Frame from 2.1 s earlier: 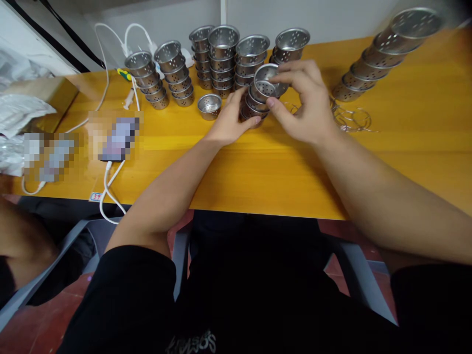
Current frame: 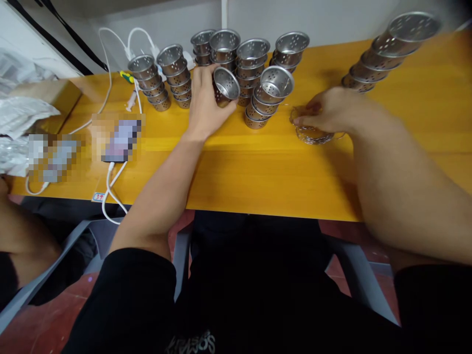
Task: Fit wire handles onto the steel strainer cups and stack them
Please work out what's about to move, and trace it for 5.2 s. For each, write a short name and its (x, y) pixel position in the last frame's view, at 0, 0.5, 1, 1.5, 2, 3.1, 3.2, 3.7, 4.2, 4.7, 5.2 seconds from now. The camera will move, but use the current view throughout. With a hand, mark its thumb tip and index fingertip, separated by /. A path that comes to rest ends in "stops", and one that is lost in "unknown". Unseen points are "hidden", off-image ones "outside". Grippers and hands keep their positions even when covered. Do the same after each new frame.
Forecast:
perforated steel strainer cup: (225, 87) (227, 93) (228, 93) (228, 92) (228, 92) (240, 97) (242, 99) (253, 107) (260, 114) stops
thin curved wire handle: hidden hidden hidden hidden hidden (323, 65) (311, 94) (289, 106) (263, 113) stops
left hand: (230, 102)/(223, 58) (237, 104)/(225, 79) (236, 107)/(225, 80) (238, 103)/(225, 77) (242, 99)/(227, 76) (255, 111)/(245, 80) unknown
right hand: (295, 121)/(302, 114) (304, 115)/(309, 121) (314, 125)/(322, 125) (319, 112)/(314, 110) (323, 119)/(322, 124) (325, 71)/(310, 66) (316, 72)/(305, 71) (279, 94)/(278, 94) (260, 103)/(273, 109) stops

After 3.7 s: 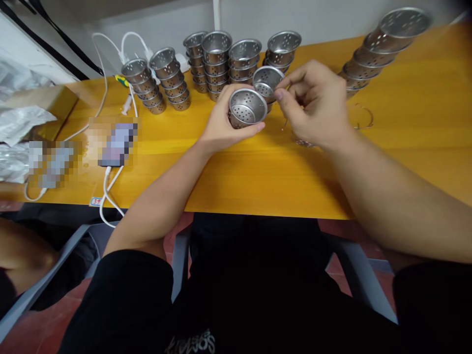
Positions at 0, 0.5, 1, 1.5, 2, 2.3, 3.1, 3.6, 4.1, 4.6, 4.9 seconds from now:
stack of steel strainer cups: (269, 103) hidden hidden hidden hidden hidden hidden hidden hidden (255, 110) (255, 110)
perforated steel strainer cup: (247, 108) (254, 115) (256, 117) (256, 117) (249, 113) (250, 116) (248, 108) (249, 109) (253, 100) (277, 69) (273, 70)
thin curved wire handle: (283, 106) (257, 114) (257, 116) (257, 116) (255, 112) (254, 115) (251, 110) (248, 114) hidden hidden hidden
left hand: (261, 121)/(251, 91) (266, 140)/(257, 97) (264, 145)/(257, 99) (265, 146)/(257, 100) (253, 130)/(257, 104) (262, 129)/(258, 101) (258, 120)/(252, 87) (258, 126)/(253, 85) (248, 123)/(252, 83) (254, 124)/(247, 88) (251, 127)/(250, 93)
right hand: (272, 94)/(272, 94) (253, 104)/(267, 110) (251, 107)/(265, 111) (252, 106)/(265, 109) (261, 122)/(263, 117) (254, 124)/(265, 117) (262, 112)/(258, 116) (250, 137)/(245, 124) (260, 121)/(260, 101) (280, 92)/(280, 74) (274, 96)/(280, 67)

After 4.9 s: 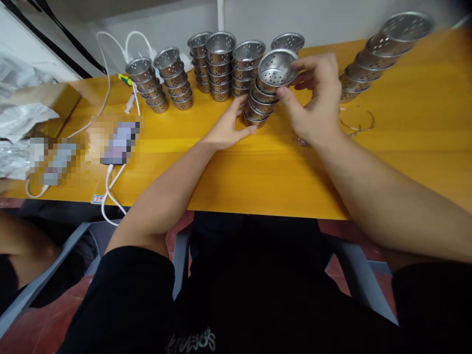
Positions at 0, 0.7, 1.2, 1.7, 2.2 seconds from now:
perforated steel strainer cup: (268, 88) (275, 90) (283, 92) (285, 90) (287, 90)
stack of steel strainer cups: (257, 110) (262, 113) (269, 111) (272, 108) (274, 108)
perforated steel strainer cup: (277, 71) (281, 73) (291, 71) (292, 67) (293, 66)
left hand: (253, 127)/(253, 93) (252, 127)/(256, 101) (252, 130)/(256, 105) (255, 135)/(261, 109) (257, 136)/(262, 111)

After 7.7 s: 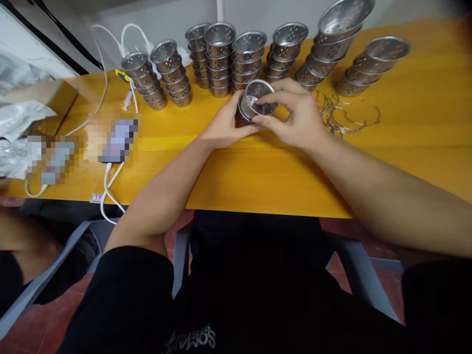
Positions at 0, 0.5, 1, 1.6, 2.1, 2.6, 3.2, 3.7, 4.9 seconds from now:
perforated steel strainer cup: (259, 98) (258, 98) (280, 100) (265, 134) stops
perforated steel strainer cup: (244, 114) (244, 114) (252, 117) (238, 98) (240, 99) (242, 101) (240, 100) (244, 101) (249, 111)
thin curved wire handle: hidden hidden hidden hidden hidden (305, 105) (318, 69) hidden (263, 98)
left hand: (260, 128)/(256, 95) (261, 126)/(257, 94) (260, 133)/(256, 107) (253, 106)/(241, 87) (255, 110)/(240, 89) (252, 112)/(243, 89) (249, 107)/(243, 79) (257, 106)/(248, 80) (263, 122)/(251, 93)
right hand: (248, 118)/(244, 103) (245, 124)/(244, 88) (262, 108)/(259, 83) (255, 147)/(250, 125) (310, 119)/(314, 115) (320, 116)/(319, 113) (333, 80)/(317, 78) unknown

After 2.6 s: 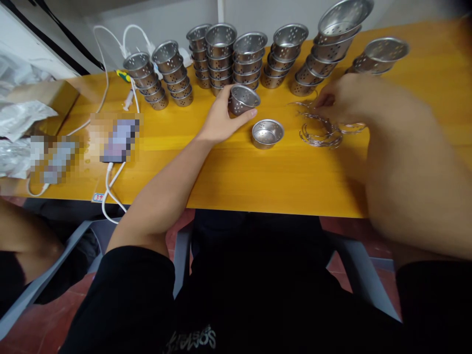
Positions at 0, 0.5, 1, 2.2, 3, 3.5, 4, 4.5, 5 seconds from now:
perforated steel strainer cup: (243, 101) (241, 100) (245, 101) (251, 111) (256, 113) (253, 113) stops
thin curved wire handle: (306, 105) (318, 70) hidden (264, 98) (260, 105) (258, 106) (258, 113) stops
left hand: (253, 112)/(244, 89) (250, 107)/(244, 80) (258, 106)/(250, 81) (264, 122)/(252, 93) (271, 128)/(255, 98) (272, 126)/(256, 102) (268, 128)/(257, 104) stops
right hand: (321, 116)/(320, 114) (333, 81)/(318, 79) unknown

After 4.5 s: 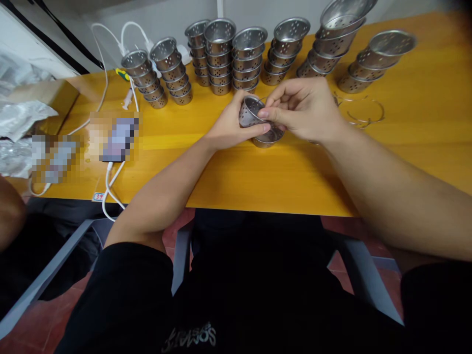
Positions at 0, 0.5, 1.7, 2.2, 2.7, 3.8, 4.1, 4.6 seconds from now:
perforated steel strainer cup: (267, 138) (267, 138) (267, 138) (266, 131) (258, 119) stops
perforated steel strainer cup: (252, 112) (251, 111) (251, 104) (283, 88) (296, 95) stops
thin curved wire handle: (257, 112) (255, 110) (250, 107) hidden hidden (294, 93) stops
left hand: (267, 123)/(257, 103) (268, 123)/(257, 104) (268, 116)/(262, 84) (266, 153)/(267, 116) (260, 137)/(260, 105) (254, 135)/(256, 105) stops
right hand: (258, 121)/(262, 115) (250, 115)/(264, 111) (256, 121)/(247, 115) (281, 103)/(281, 96) (291, 110)/(297, 103) (330, 116)/(331, 115) (309, 104)/(308, 101) (327, 116)/(328, 116)

